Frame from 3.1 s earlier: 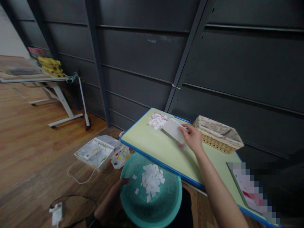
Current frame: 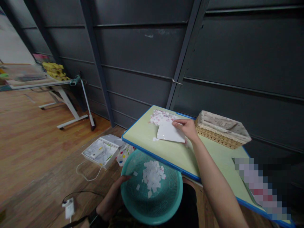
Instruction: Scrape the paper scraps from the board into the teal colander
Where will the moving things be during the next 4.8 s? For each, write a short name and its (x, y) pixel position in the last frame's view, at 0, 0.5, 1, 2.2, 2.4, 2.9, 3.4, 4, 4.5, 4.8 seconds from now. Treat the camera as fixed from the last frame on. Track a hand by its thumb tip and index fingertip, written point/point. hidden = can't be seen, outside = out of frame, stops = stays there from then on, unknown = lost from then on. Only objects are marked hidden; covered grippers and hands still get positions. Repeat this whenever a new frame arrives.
teal colander: (152, 186) (149, 184) (139, 176) (132, 173) (132, 173) (128, 171) (130, 173) (147, 180) (145, 181) (142, 180)
white plastic scraper: (170, 132) (171, 133) (172, 138) (177, 153) (178, 152) (179, 153) (171, 131) (163, 145) (180, 119) (187, 123)
small bunch of white paper scraps: (155, 139) (155, 139) (155, 139) (155, 139) (155, 139) (155, 139) (155, 139) (148, 164) hidden hidden
left hand: (134, 176)/(135, 170) (132, 175)/(135, 171) (122, 172)/(126, 171) (115, 170)/(118, 165) (115, 171)/(118, 166) (111, 169)/(114, 166) (113, 170)/(116, 168) (129, 173)/(133, 169) (128, 174)/(132, 170) (126, 174)/(128, 168)
right hand: (173, 123)/(172, 123) (172, 125)/(171, 126) (171, 129)/(171, 130) (179, 146)/(177, 145) (180, 143)/(178, 142) (181, 145)/(179, 144) (174, 127)/(175, 128) (167, 140)/(168, 140) (187, 116)/(186, 118) (194, 119)/(193, 121)

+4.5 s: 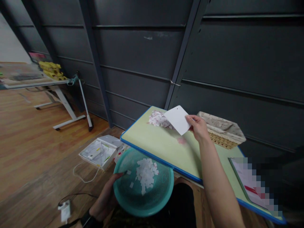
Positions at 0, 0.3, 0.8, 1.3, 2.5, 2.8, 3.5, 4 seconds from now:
teal colander: (143, 181) (141, 180) (141, 183) (145, 183) (145, 185) (145, 186) (147, 191) (147, 190)
white plastic scraper: (178, 120) (185, 124) (187, 142) (181, 125) (181, 127) (181, 129) stops
small bunch of white paper scraps: hidden hidden hidden (170, 127) (170, 130) (170, 131) (167, 135) (167, 138)
left hand: (126, 174)/(130, 170) (125, 174)/(126, 169) (125, 176)/(129, 175) (126, 178)/(128, 175) (126, 180)/(129, 179) (127, 181)/(130, 178) (129, 181)/(133, 180) (129, 181)/(133, 178)
right hand: (185, 117)/(184, 119) (192, 120)/(190, 122) (189, 135)/(189, 138) (187, 118)/(184, 119) (187, 121)/(184, 122) stops

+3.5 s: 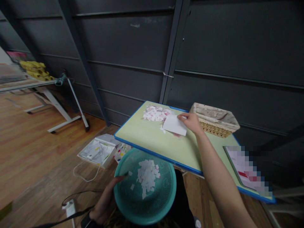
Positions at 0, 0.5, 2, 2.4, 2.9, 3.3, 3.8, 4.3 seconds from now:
teal colander: (145, 186) (145, 185) (148, 181) (148, 179) stops
white plastic scraper: (175, 125) (176, 124) (174, 133) (174, 133) (169, 132) (163, 139) (171, 130) (165, 142)
small bunch of white paper scraps: (163, 129) (163, 132) (160, 138) (160, 139) (149, 151) (153, 151) (154, 151) (152, 155)
left hand: (126, 178)/(131, 176) (127, 178)/(130, 174) (129, 174)/(134, 170) stops
right hand: (180, 116)/(177, 118) (180, 116)/(178, 117) (175, 123)/(175, 125) (174, 124)/(173, 126) (168, 125)/(168, 126) (163, 129)/(163, 130) (173, 121)/(172, 123) (164, 132)/(164, 132)

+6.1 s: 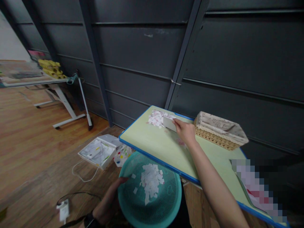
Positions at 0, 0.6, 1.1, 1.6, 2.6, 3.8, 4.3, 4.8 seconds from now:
white plastic scraper: (171, 124) (169, 123) (170, 124) (169, 127) (171, 128) (169, 129) (166, 128) (175, 133)
small bunch of white paper scraps: hidden hidden (160, 128) (160, 130) (161, 132) (161, 135) stops
left hand: (130, 178)/(136, 177) (130, 178)/(134, 176) (130, 177)/(135, 176) (130, 178)/(136, 176) (130, 177)/(135, 175) (130, 176)/(134, 173) (130, 175)/(133, 171) (130, 176)/(131, 169)
right hand: (174, 122)/(173, 120) (172, 123)/(171, 120) (174, 121)/(173, 120) (173, 123)/(172, 122) (175, 122)/(173, 121) (173, 124)/(171, 122) (171, 126)/(168, 124) (179, 125)/(176, 125)

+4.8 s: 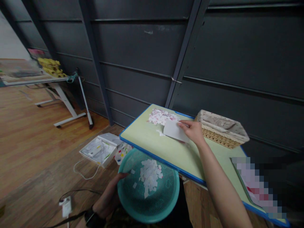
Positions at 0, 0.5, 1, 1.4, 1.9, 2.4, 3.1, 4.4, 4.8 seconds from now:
white plastic scraper: (175, 131) (172, 129) (173, 132) (178, 130) (171, 129) (172, 130) (178, 133) (175, 136) (164, 146)
small bunch of white paper scraps: (160, 133) (159, 134) (159, 134) (162, 135) (161, 134) (160, 137) (158, 139) (154, 143) (150, 153)
right hand: (179, 123)/(176, 123) (178, 122)/(176, 121) (177, 123)/(175, 124) (181, 122)/(179, 122) (175, 122)/(173, 121) (176, 122)/(174, 123) (180, 124)/(178, 125) (176, 128)/(177, 129) (166, 137)/(167, 137)

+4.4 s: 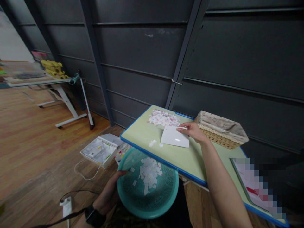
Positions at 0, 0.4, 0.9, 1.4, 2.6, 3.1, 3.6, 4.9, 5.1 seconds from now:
white plastic scraper: (175, 137) (164, 146) (163, 140) (165, 132) (185, 124) (183, 125) (177, 126) (167, 126) (171, 128)
small bunch of white paper scraps: (154, 143) (151, 154) (148, 149) hidden hidden hidden hidden hidden hidden
right hand: (176, 129)/(177, 130) (166, 137)/(167, 138) (166, 132)/(168, 134) (172, 125)/(171, 126) (192, 119)/(192, 121) (189, 120)/(188, 121) (182, 121)/(181, 122) (171, 124)/(170, 124) (175, 124)/(176, 125)

